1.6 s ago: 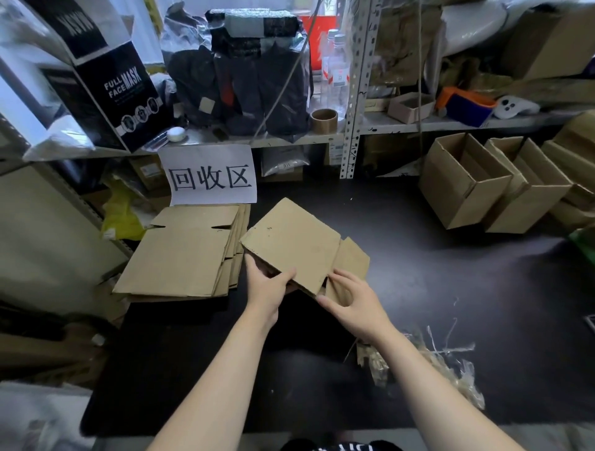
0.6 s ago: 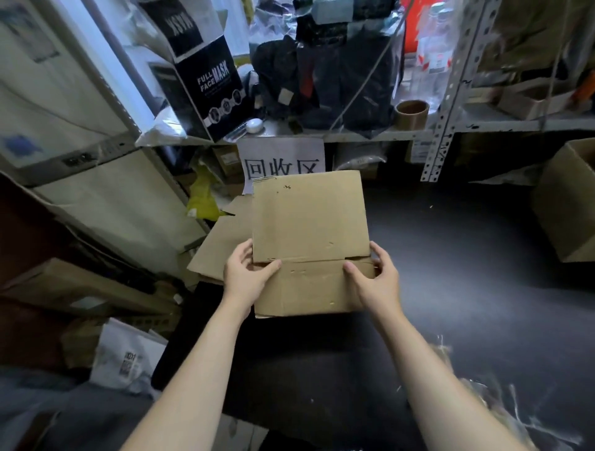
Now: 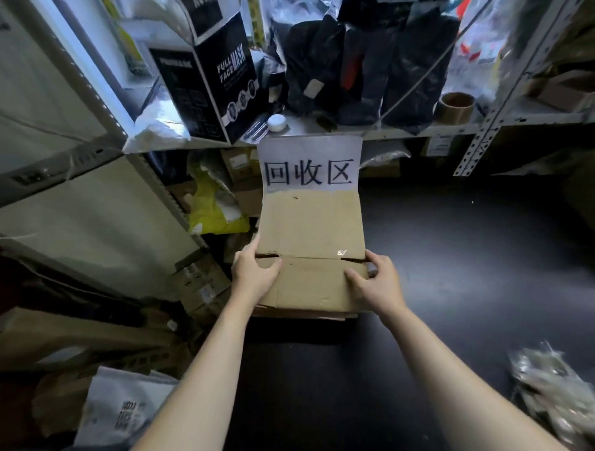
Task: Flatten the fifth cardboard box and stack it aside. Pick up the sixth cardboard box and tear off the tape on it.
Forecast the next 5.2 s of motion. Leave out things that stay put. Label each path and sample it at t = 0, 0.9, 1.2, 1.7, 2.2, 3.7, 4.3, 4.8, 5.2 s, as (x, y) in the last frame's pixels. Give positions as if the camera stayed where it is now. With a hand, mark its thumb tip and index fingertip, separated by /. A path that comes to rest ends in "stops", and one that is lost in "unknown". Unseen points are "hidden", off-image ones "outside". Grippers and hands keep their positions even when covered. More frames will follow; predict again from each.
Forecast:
flattened cardboard box: (311, 249) (297, 251) stops
small taped cardboard box: (584, 191) (584, 191) (584, 191) (584, 191) (584, 191) (503, 256) (470, 292) stops
left hand: (282, 258)/(259, 234) (460, 274)/(450, 234) (591, 297)/(578, 248) outside outside (536, 299)/(504, 263) (509, 344)/(518, 336) (505, 348)/(500, 323) (475, 331)/(475, 318)
right hand: (347, 270)/(357, 251) (509, 307)/(523, 275) outside outside outside outside (558, 356)/(557, 340) (562, 356)/(568, 339) (572, 354)/(570, 341)

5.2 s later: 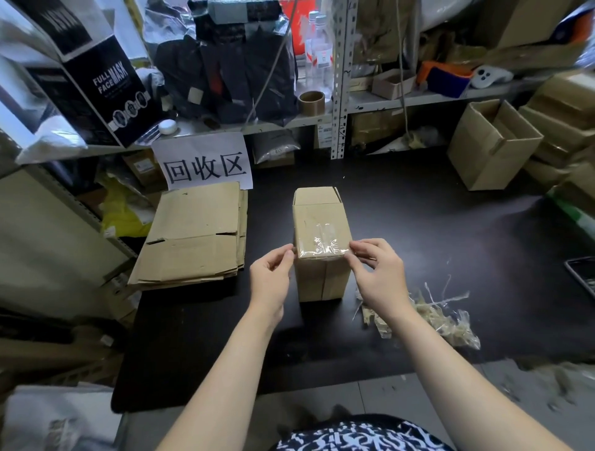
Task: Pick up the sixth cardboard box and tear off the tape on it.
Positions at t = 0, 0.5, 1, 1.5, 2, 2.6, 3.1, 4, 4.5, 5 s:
small taped cardboard box: (322, 242) (323, 241) (334, 240) (329, 243) (326, 244) (319, 231) (306, 229) (309, 242) (337, 239) (339, 235)
strip of clear packing tape: (323, 253) (323, 253) (325, 254) (336, 263) (334, 263) (321, 247) (330, 249) (347, 245) (361, 233) (356, 239)
left hand: (290, 252)/(291, 244) (298, 253)/(300, 251) (310, 247)/(319, 253) (330, 255)/(331, 250) (326, 256)/(334, 262) (315, 248)/(321, 255) (323, 246)/(326, 249) (347, 249)/(329, 242) (346, 244)/(341, 213) (327, 251)/(316, 227)
right hand: (348, 254)/(348, 246) (355, 249)/(354, 247) (349, 260)/(345, 226) (331, 272)/(341, 231) (328, 273)/(338, 233) (321, 260)/(322, 234) (332, 243)/(332, 244) (361, 242)/(358, 247) (378, 225)/(374, 229) (381, 219)/(375, 221)

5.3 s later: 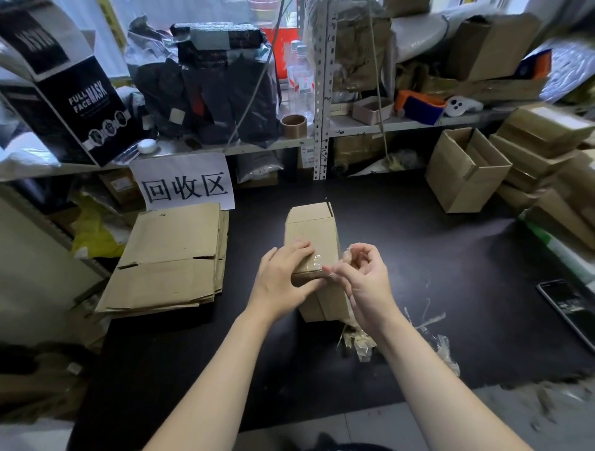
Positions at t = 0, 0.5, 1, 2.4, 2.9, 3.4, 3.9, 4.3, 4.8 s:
small taped cardboard box: (314, 260) (332, 262) (329, 260) (316, 264) (316, 265) (332, 267) (339, 268) (324, 266) (330, 270)
strip of clear packing tape: (332, 268) (360, 272) (379, 277) (349, 266) (348, 269) (372, 269) (389, 273) (365, 331) hidden
left hand: (324, 279)/(312, 248) (346, 286)/(335, 255) (344, 280)/(331, 254) (319, 257)/(308, 243) (337, 261)/(298, 240) (356, 269)/(317, 242) (353, 272)/(323, 246) (332, 261)/(314, 246) (336, 266)/(326, 249)
right hand: (325, 270)/(346, 251) (365, 273)/(382, 260) (400, 271)/(403, 265) (349, 268)/(351, 270) (353, 281)/(343, 275) (375, 277)/(371, 273) (404, 284)/(402, 285) (365, 340)/(366, 343) (377, 332)/(383, 327)

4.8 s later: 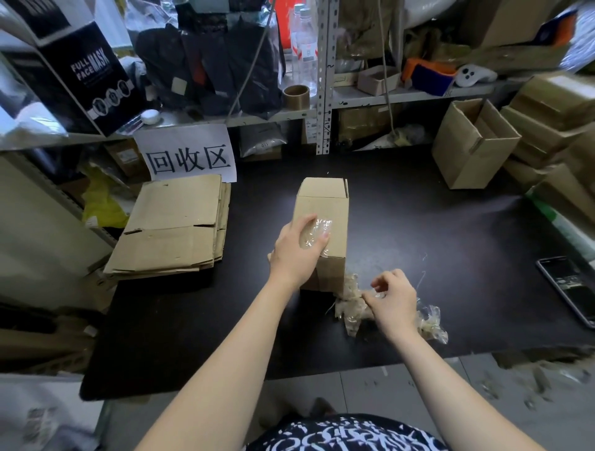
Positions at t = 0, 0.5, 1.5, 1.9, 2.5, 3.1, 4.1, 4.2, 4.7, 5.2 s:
small taped cardboard box: (322, 234) (318, 232) (313, 231) (310, 231) (313, 231) (310, 231) (315, 228) (318, 229) (322, 226) (302, 223)
left hand: (327, 230)/(318, 215) (313, 222)/(322, 221) (311, 218)/(313, 216) (304, 214)/(305, 215) (299, 208)/(296, 208) (299, 208)/(299, 209) (310, 234)/(300, 196) (315, 247)/(307, 202) (316, 240)/(316, 216) (289, 224)/(283, 204)
right hand: (367, 298)/(373, 293) (336, 273)/(348, 238) (329, 270)/(338, 231) (330, 271)/(332, 234) (328, 269)/(331, 233) (325, 267)/(329, 231) (337, 235)/(332, 235) (344, 236)/(337, 234) (354, 296)/(362, 312) (368, 281)/(369, 288)

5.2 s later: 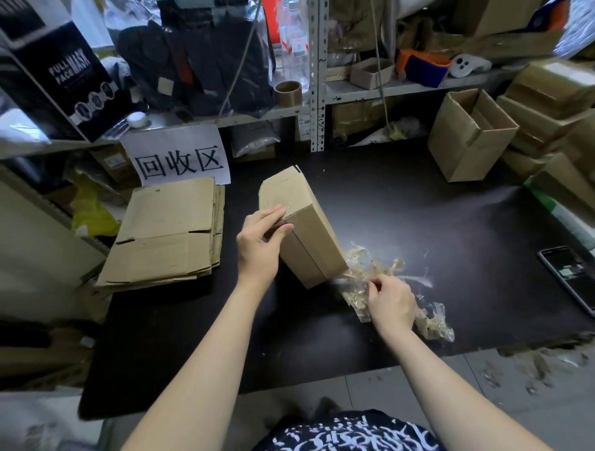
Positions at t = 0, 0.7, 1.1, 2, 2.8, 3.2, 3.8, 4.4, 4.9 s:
small taped cardboard box: (302, 226) (314, 229) (310, 218) (318, 200) (315, 201) (307, 190) (297, 177) (278, 180) (273, 219)
wad of crumpled used tape: (390, 302) (390, 302) (390, 302) (379, 265) (383, 275) (390, 285) (387, 278) (399, 300) (399, 300)
left hand: (288, 228)/(282, 208) (318, 215)/(316, 199) (320, 218)/(304, 185) (330, 235)/(321, 164) (327, 232)/(314, 162) (319, 210)/(292, 148) (301, 186)/(263, 141) (278, 191)/(234, 159) (251, 202)/(233, 186)
right hand: (372, 282)/(373, 288) (370, 276)/(369, 271) (352, 269)/(358, 270) (374, 273)/(374, 268) (348, 264)/(354, 241) (360, 262)/(362, 263) (342, 252)/(362, 240) (303, 217)/(303, 205) (305, 217)/(310, 212)

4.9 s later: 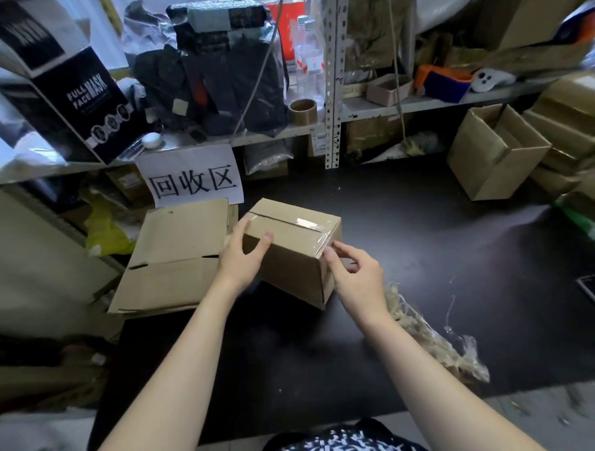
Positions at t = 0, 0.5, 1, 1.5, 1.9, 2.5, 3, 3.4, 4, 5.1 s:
small taped cardboard box: (292, 249) (288, 256) (280, 259) (309, 241) (303, 268) (307, 274) (310, 274) (309, 274) (314, 272) (326, 275)
left hand: (268, 231)/(250, 213) (319, 288)/(303, 261) (293, 287)/(292, 245) (289, 244)/(284, 225) (283, 287)/(280, 274) (307, 301)/(295, 266) (317, 299)/(304, 272) (326, 296)/(309, 260) (328, 296)/(315, 258) (339, 313)/(330, 263)
right hand: (327, 249)/(331, 242) (327, 272)/(333, 255) (298, 281)/(321, 266) (314, 276)/(324, 237) (328, 294)/(322, 266) (333, 285)/(327, 283) (346, 283)/(341, 284) (340, 282)/(337, 257) (326, 278)/(325, 276) (339, 304)/(339, 288)

